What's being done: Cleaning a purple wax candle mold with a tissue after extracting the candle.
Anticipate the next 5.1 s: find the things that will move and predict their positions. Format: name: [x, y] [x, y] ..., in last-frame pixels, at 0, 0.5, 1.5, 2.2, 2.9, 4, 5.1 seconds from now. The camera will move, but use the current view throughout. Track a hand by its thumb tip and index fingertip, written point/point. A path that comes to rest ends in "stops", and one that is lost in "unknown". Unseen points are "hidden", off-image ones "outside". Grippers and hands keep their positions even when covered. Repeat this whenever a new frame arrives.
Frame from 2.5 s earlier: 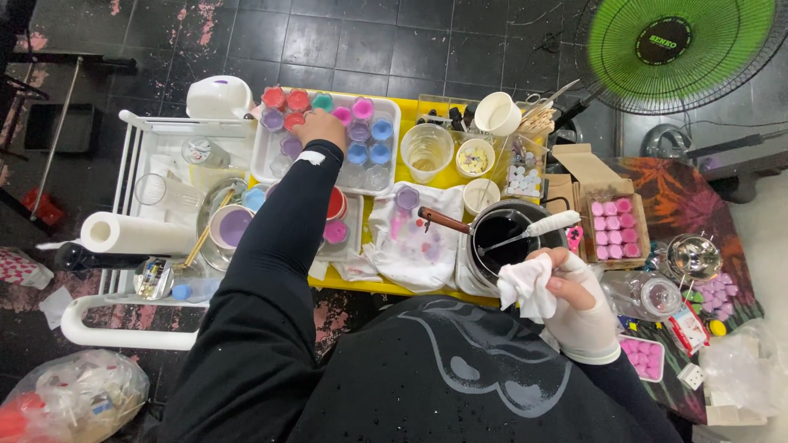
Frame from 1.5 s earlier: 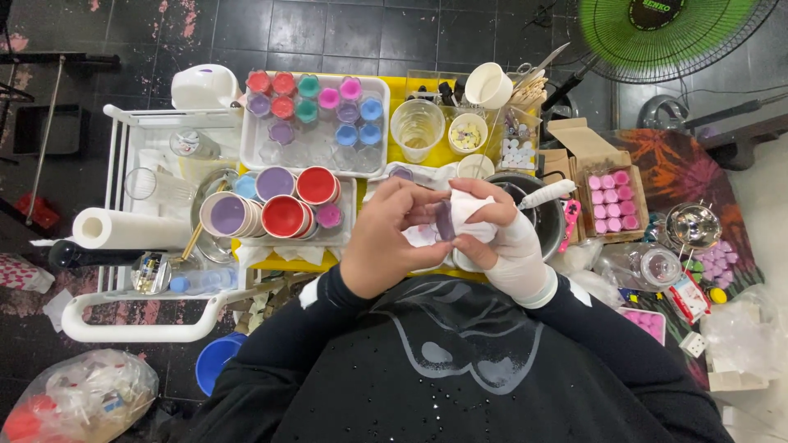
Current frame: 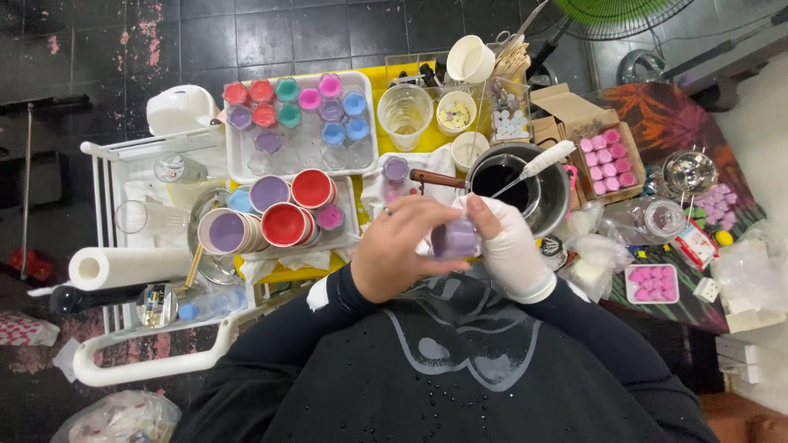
white tissue: [483, 221] [442, 227] [450, 237] [467, 212] [466, 232] [495, 200] [533, 225]
purple wax flower-shaped mold: [454, 239] [443, 230] [418, 213] [421, 201] [433, 203] [423, 198] [423, 195]
left hand: [465, 262]/[454, 210] [413, 202]/[439, 199] [390, 198]/[416, 181] [405, 205]/[412, 173] [413, 196]/[431, 177] [395, 185]/[423, 172] [394, 180]/[424, 169]
right hand: [478, 197]/[453, 217] [444, 243]/[431, 215] [467, 252]/[435, 228] [458, 226]/[454, 204] [463, 224]/[453, 228] [504, 192]/[484, 181] [543, 223]/[526, 203]

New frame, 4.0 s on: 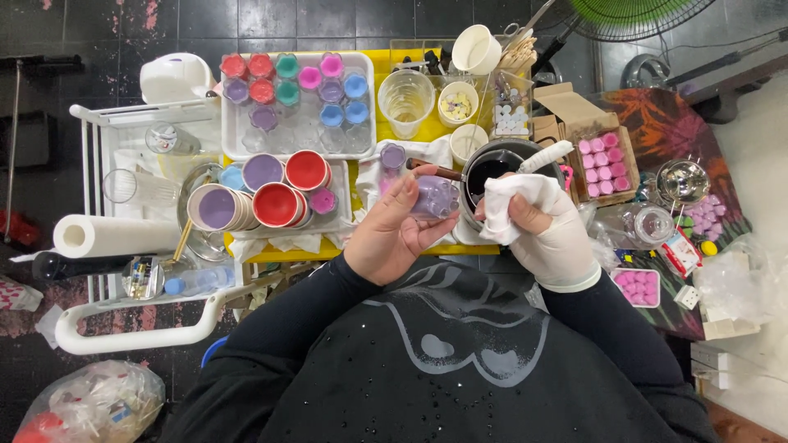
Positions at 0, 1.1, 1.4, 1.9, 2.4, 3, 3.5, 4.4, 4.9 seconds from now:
white tissue: [507, 204] [539, 232] [584, 202] [489, 223] [473, 236] [490, 252] [498, 206] [476, 218] [513, 214]
purple wax flower-shaped mold: [433, 198] [434, 195] [432, 194] [437, 200] [439, 203] [442, 205] [434, 199] [424, 201] [408, 204]
left hand: [407, 183]/[435, 172] [405, 177]/[436, 169] [405, 176]/[435, 167] [412, 192]/[434, 171] [416, 195]/[432, 175] [416, 191]/[439, 178] [411, 190]/[429, 172] [417, 213]/[412, 182] [375, 208]/[394, 176]
right hand: [518, 198]/[497, 184] [550, 230]/[534, 209] [567, 205]/[569, 185] [484, 232]/[473, 207] [460, 231]/[458, 219] [472, 250]/[462, 245] [486, 218]/[470, 202] [449, 221]/[460, 212] [481, 227]/[480, 220]

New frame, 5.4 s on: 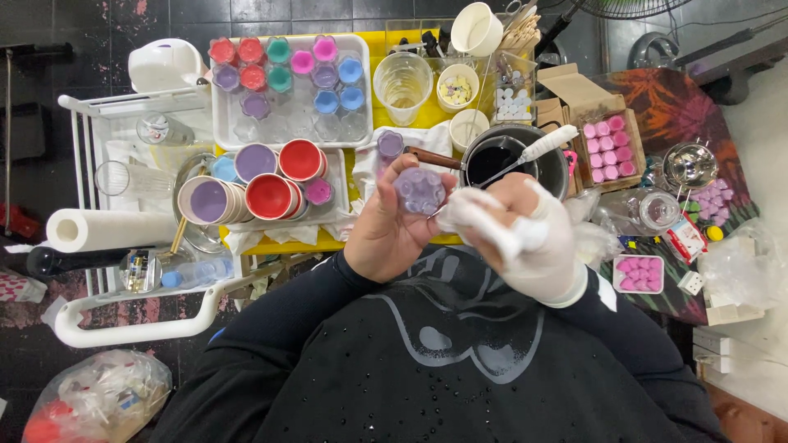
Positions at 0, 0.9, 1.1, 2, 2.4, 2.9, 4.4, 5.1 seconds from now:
white tissue: [474, 219] [493, 238] [484, 236] [512, 220] [489, 234] [471, 203] [490, 196] [459, 231]
purple wax flower-shaped mold: [419, 192] [420, 199] [426, 202] [418, 198] [418, 198] [426, 207] [428, 218] [424, 212]
left hand: [379, 182]/[414, 164] [381, 199]/[406, 172] [398, 214]/[410, 180] [385, 203]/[405, 171] [383, 194]/[406, 168] [401, 184]/[426, 184] [409, 201]/[425, 197] [415, 210]/[416, 191]
right hand: [467, 225]/[468, 199] [475, 238]/[467, 222] [470, 233]/[461, 216] [492, 213]/[486, 200] [479, 237]/[468, 223] [466, 222]/[453, 206] [477, 204]/[468, 192] [451, 246]/[438, 222]

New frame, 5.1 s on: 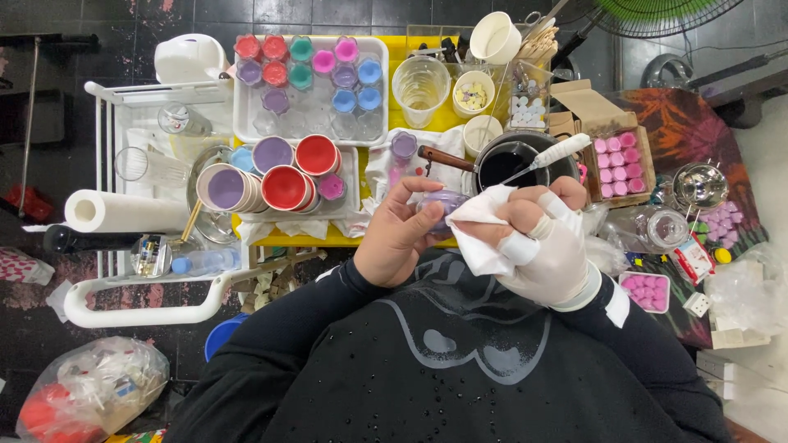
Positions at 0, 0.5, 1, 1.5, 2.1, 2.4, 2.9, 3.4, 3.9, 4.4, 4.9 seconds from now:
white tissue: [481, 230] [512, 219] [517, 225] [514, 231] [501, 230] [547, 213] [510, 227] [504, 229] [501, 226] [480, 230] [508, 228]
purple wax flower-shaped mold: [443, 210] [451, 213] [450, 211] [454, 217] [452, 212] [459, 218] [448, 210] [449, 209] [448, 200] [450, 193] [442, 198]
left hand: [435, 208]/[436, 189] [439, 209]/[441, 190] [428, 204]/[440, 187] [436, 210]/[444, 190] [438, 216]/[440, 192] [443, 221]/[444, 195] [445, 232]/[424, 207] [452, 241]/[428, 219] [455, 231]/[426, 212] [447, 204]/[427, 188] [424, 188]/[425, 179]
right hand: [471, 245]/[461, 220] [490, 226]/[491, 216] [517, 229]/[497, 201] [503, 242]/[490, 227] [494, 246]/[481, 222] [540, 224]/[522, 225] [511, 237]/[492, 224] [500, 231]/[480, 220] [501, 234]/[481, 218] [477, 240]/[470, 228] [494, 242]/[488, 224]

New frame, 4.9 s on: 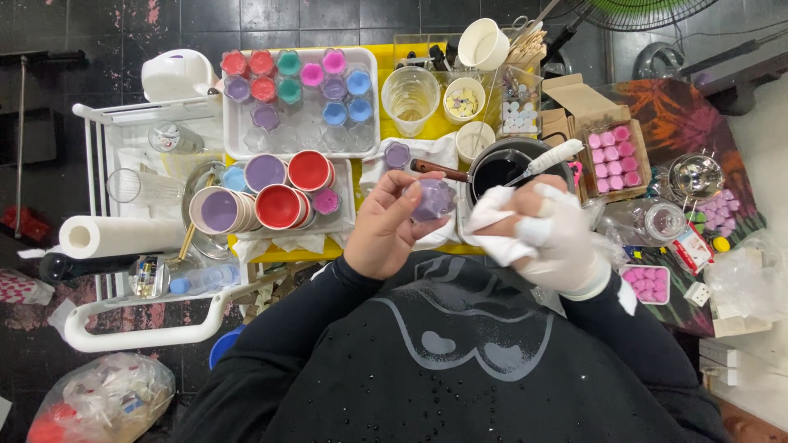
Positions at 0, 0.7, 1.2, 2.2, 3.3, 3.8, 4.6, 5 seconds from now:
white tissue: [496, 226] [541, 227] [536, 216] [544, 220] [510, 205] [461, 209] [527, 216] [528, 213]
purple wax flower-shaped mold: [431, 199] [398, 186] stops
purple wax flower-shaped mold: [334, 87] [334, 87] [334, 87] hidden [369, 104] [435, 209] [514, 241] [480, 197]
left hand: [414, 191]/[415, 182] [402, 200]/[396, 178] [352, 117]/[348, 116] [332, 87]/[325, 75] [366, 125]/[356, 112] [447, 227]/[433, 170] [481, 272]/[468, 180] [434, 170]/[464, 149]
right hand: [484, 241]/[476, 224] [537, 230]/[522, 221] [533, 222]/[519, 212] [538, 223]/[529, 213] [505, 212]/[498, 190] [454, 240]/[446, 193] [495, 267]/[511, 212] [524, 239]/[528, 221]

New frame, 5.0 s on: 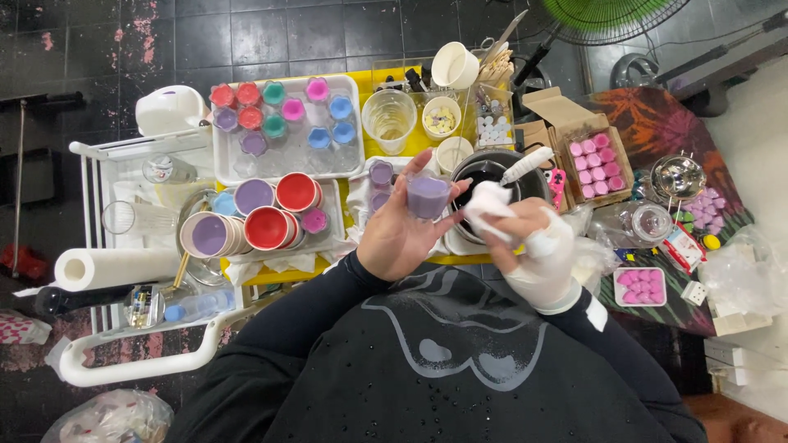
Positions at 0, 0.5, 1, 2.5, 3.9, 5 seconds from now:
white tissue: [488, 209] [449, 238] [458, 249] [456, 256] [460, 250] [452, 255]
purple wax flower-shaped mold: [427, 196] [446, 205] [458, 217] [459, 222] [455, 222] [453, 228]
left hand: [397, 175]/[426, 153] [421, 184]/[453, 175] [439, 195]/[477, 187] [437, 197]/[480, 191] [427, 212]/[462, 190] [430, 227]/[462, 190]
right hand: [487, 235]/[488, 217] [471, 233]/[487, 207] [477, 217]/[485, 221] [478, 239]/[492, 212] [476, 233]/[481, 204] [472, 242]/[483, 197]

